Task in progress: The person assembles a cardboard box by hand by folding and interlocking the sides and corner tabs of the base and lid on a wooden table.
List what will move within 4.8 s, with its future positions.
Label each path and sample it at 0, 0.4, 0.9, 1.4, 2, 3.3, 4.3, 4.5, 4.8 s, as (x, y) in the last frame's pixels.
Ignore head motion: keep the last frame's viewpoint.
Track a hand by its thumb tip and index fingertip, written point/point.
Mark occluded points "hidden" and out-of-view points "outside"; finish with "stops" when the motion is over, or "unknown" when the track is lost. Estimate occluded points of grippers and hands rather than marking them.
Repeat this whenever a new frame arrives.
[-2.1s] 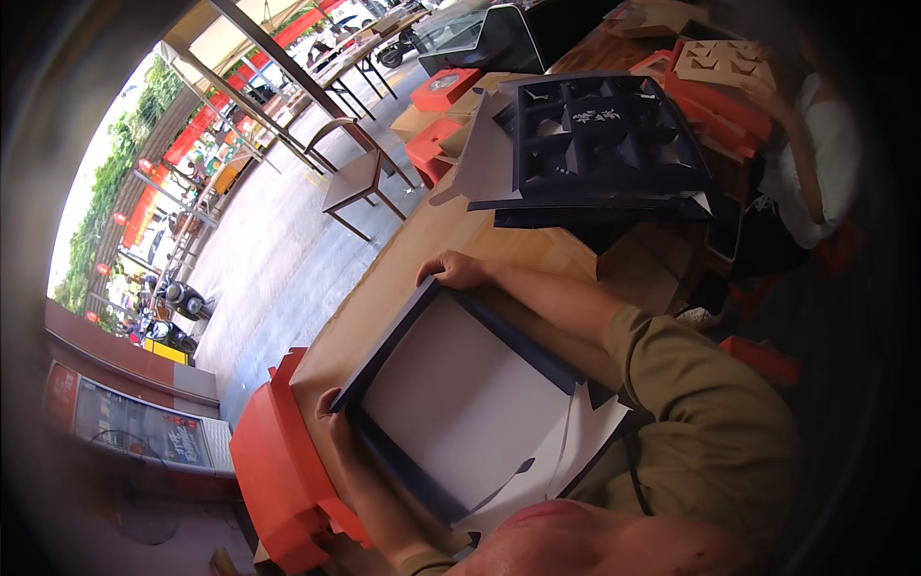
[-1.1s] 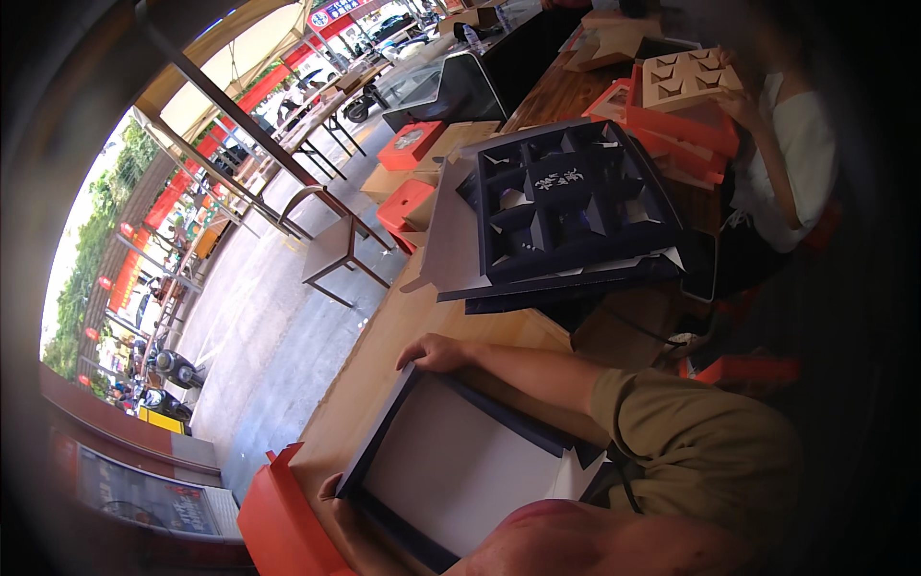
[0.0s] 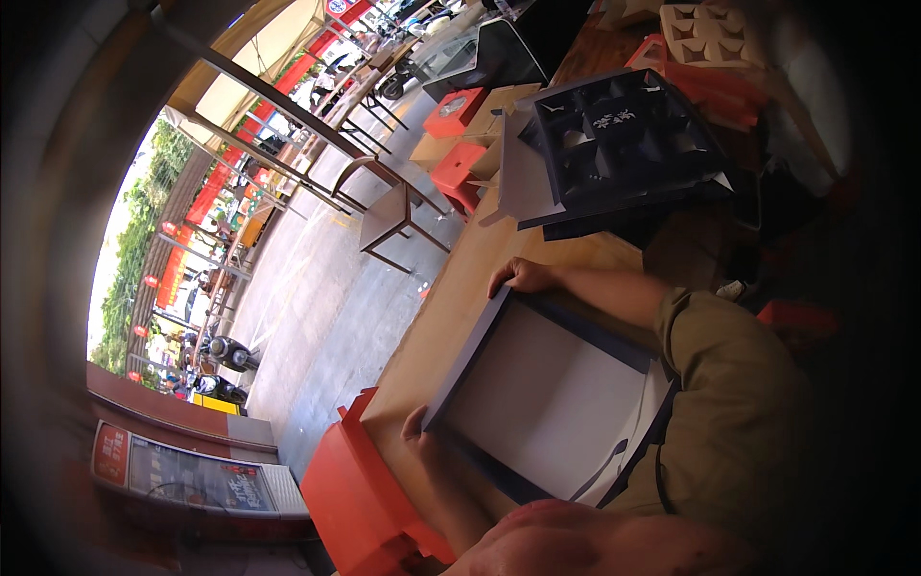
navy cardboard box tray with white interior: (543, 403) (544, 399) (543, 409) (555, 400) (560, 394) (563, 401) (568, 395) stops
left hand: (428, 414)/(424, 404) (426, 416)/(423, 409) (426, 421)/(425, 415) (448, 424)/(438, 422) (454, 424)/(449, 422) (460, 430)/(458, 427) (468, 430)/(464, 425) (467, 429)/(464, 425) (463, 422)/(463, 420)
right hand: (510, 287)/(489, 297) (505, 293)/(486, 303) (502, 297)/(484, 307) (511, 294)/(495, 303) (522, 294)/(506, 307) (527, 323)/(518, 320) (526, 318)/(504, 310) (528, 320)/(501, 312) (536, 315)/(501, 311)

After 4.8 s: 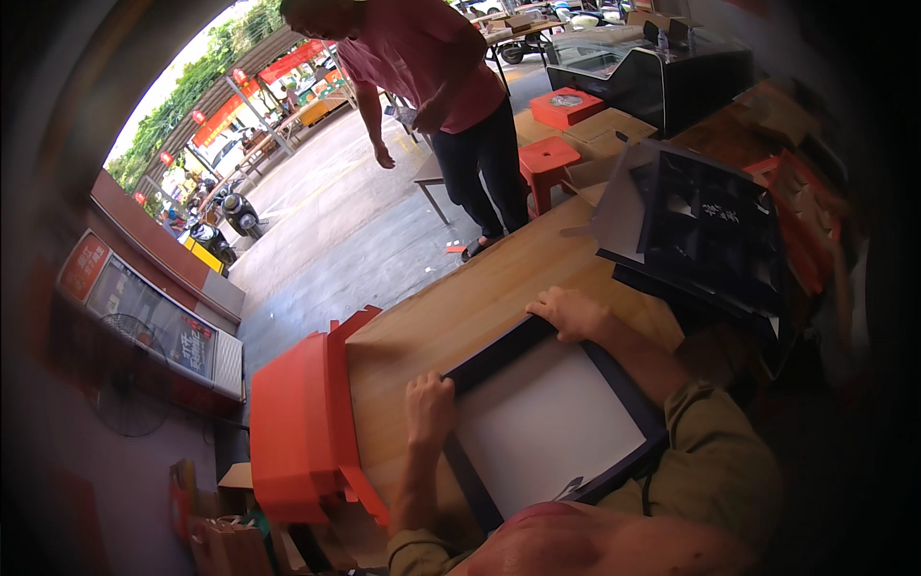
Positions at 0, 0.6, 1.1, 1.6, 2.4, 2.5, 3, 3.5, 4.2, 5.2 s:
left hand: (445, 393)/(446, 391) (447, 394)/(447, 392) (440, 381)/(442, 377) (443, 386)/(447, 375) (451, 384)/(451, 368) (451, 381)/(451, 362) (471, 389)/(457, 348) stops
right hand: (559, 333)/(531, 312) (561, 322)/(543, 310) (561, 321)/(549, 315) (554, 319)/(542, 315) (542, 327)/(534, 321) (540, 325)/(533, 319) (542, 314)/(537, 305) (544, 315)/(539, 305) (549, 311)/(536, 304) (551, 311)/(540, 304)

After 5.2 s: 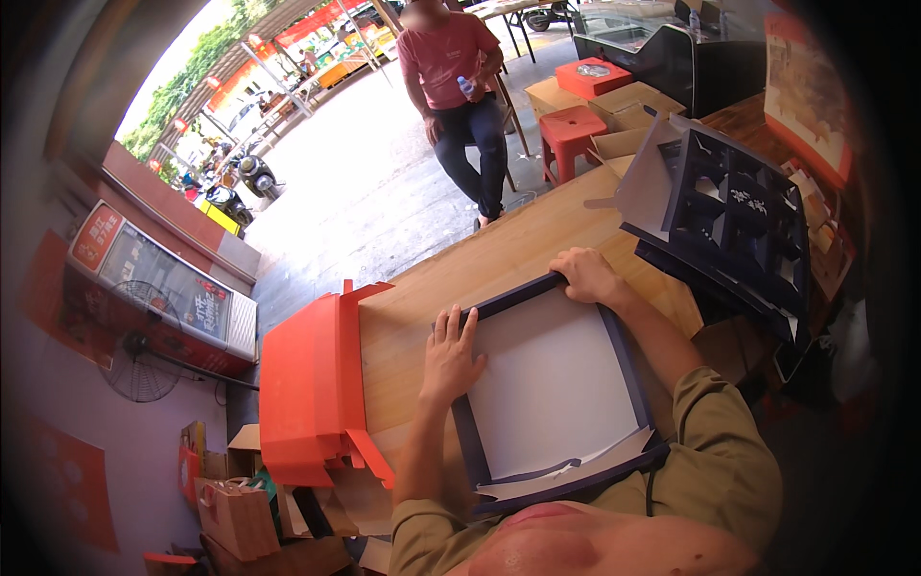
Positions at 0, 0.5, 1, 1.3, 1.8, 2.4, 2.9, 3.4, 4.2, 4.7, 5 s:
navy cardboard box tray with white interior: (551, 389) (552, 389) (552, 390) (552, 390) (551, 390) (550, 389) (526, 364) (520, 365) stops
right hand: (569, 283)/(559, 275) (569, 283)/(559, 274) (569, 284)/(558, 274) (569, 285)/(559, 274) (568, 286)/(555, 273) (560, 285)/(549, 268) (558, 325)/(545, 303) (609, 365)/(604, 352) (637, 385)/(624, 375) (627, 417)/(629, 403) (636, 415)/(632, 406)

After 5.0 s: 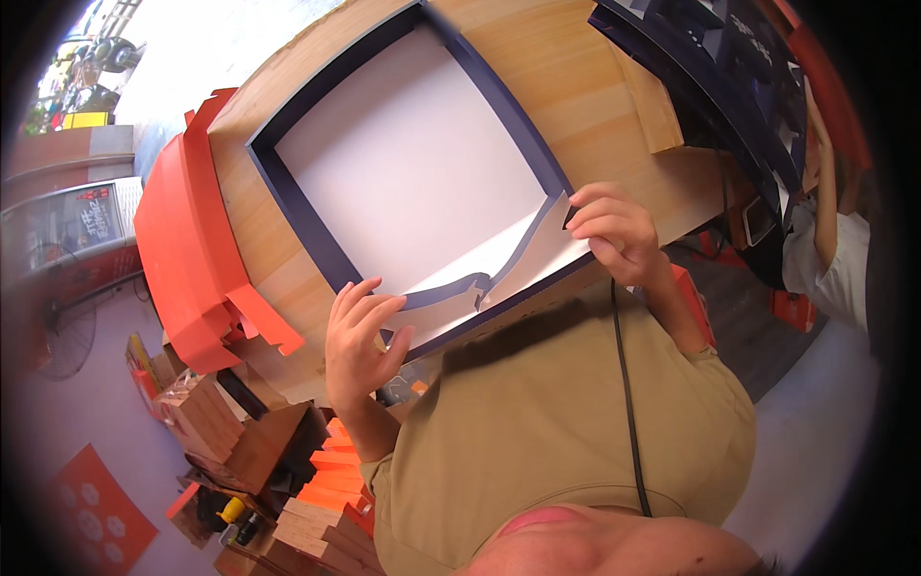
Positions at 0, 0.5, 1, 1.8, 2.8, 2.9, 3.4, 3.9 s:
left hand: (404, 326)/(400, 303) (413, 287)/(416, 274) (415, 277)/(420, 266) (422, 287)/(428, 281) (420, 290)/(428, 282) (421, 291)/(428, 282) (418, 295)/(420, 278) (409, 375)/(383, 300)
right hand: (585, 242)/(580, 231) (512, 256)/(490, 251) (493, 225)/(456, 220) (497, 224)/(473, 239) (484, 236)/(453, 251) (484, 238)/(454, 253) (503, 240)/(467, 240) (589, 297)/(555, 207)

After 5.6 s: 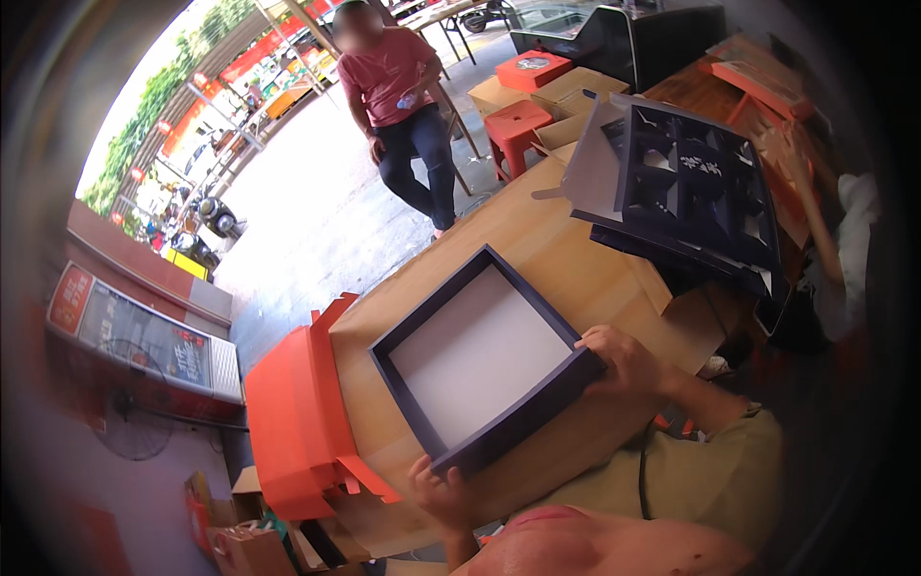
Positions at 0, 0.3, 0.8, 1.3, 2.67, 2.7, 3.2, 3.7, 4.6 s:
navy cardboard box tray with white interior: (484, 360) (482, 362) (483, 352) (486, 349) (478, 340) (474, 344) (475, 344) (479, 344) (483, 342)
left hand: (453, 464)/(439, 464) (450, 460)/(432, 461) (448, 452)/(420, 446) (450, 433)/(442, 425) (470, 408)/(457, 420) (469, 409)/(457, 421) (468, 411)/(459, 415) (480, 449)/(460, 424) (487, 449)/(473, 437)
right hand: (587, 394)/(586, 351) (584, 393)/(576, 338) (581, 388)/(570, 339) (578, 386)/(571, 344) (550, 408)/(539, 382) (549, 409)/(538, 383) (544, 413)/(521, 387) (548, 415)/(528, 389) (580, 389)/(571, 369)

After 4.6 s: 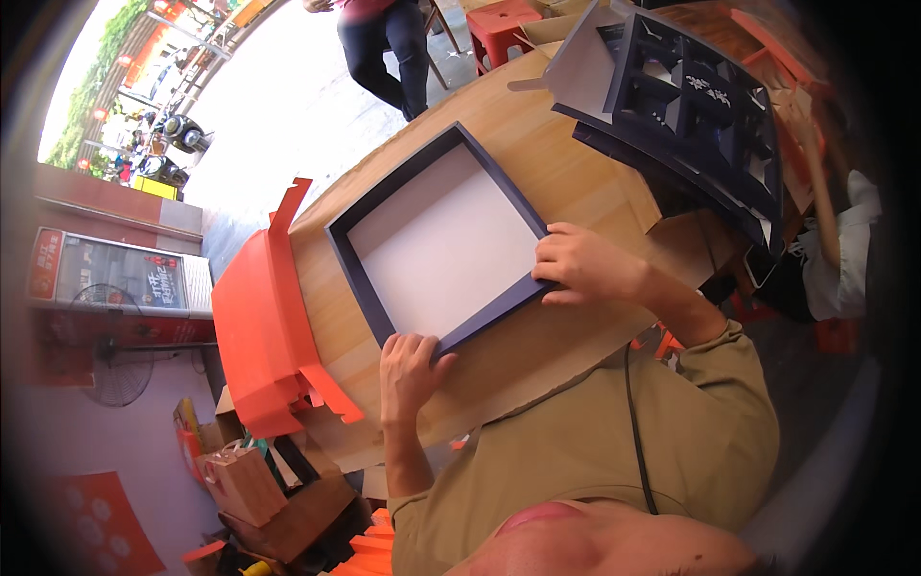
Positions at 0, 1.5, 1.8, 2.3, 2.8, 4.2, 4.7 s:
navy cardboard box tray with white interior: (446, 240) (451, 245) (453, 244) (453, 246) (453, 246) (432, 223) (429, 226)
left hand: (449, 356)/(435, 343) (459, 360)/(433, 361) (459, 361)/(437, 360) (462, 357)/(445, 348) (463, 354)/(443, 347) (481, 309)/(462, 313) (480, 317)/(465, 317)
right hand: (549, 299)/(541, 277) (534, 313)/(547, 291) (533, 316)/(547, 297) (536, 319)/(544, 297) (480, 190)/(476, 170) (486, 225)/(487, 189) (469, 270)/(499, 263)

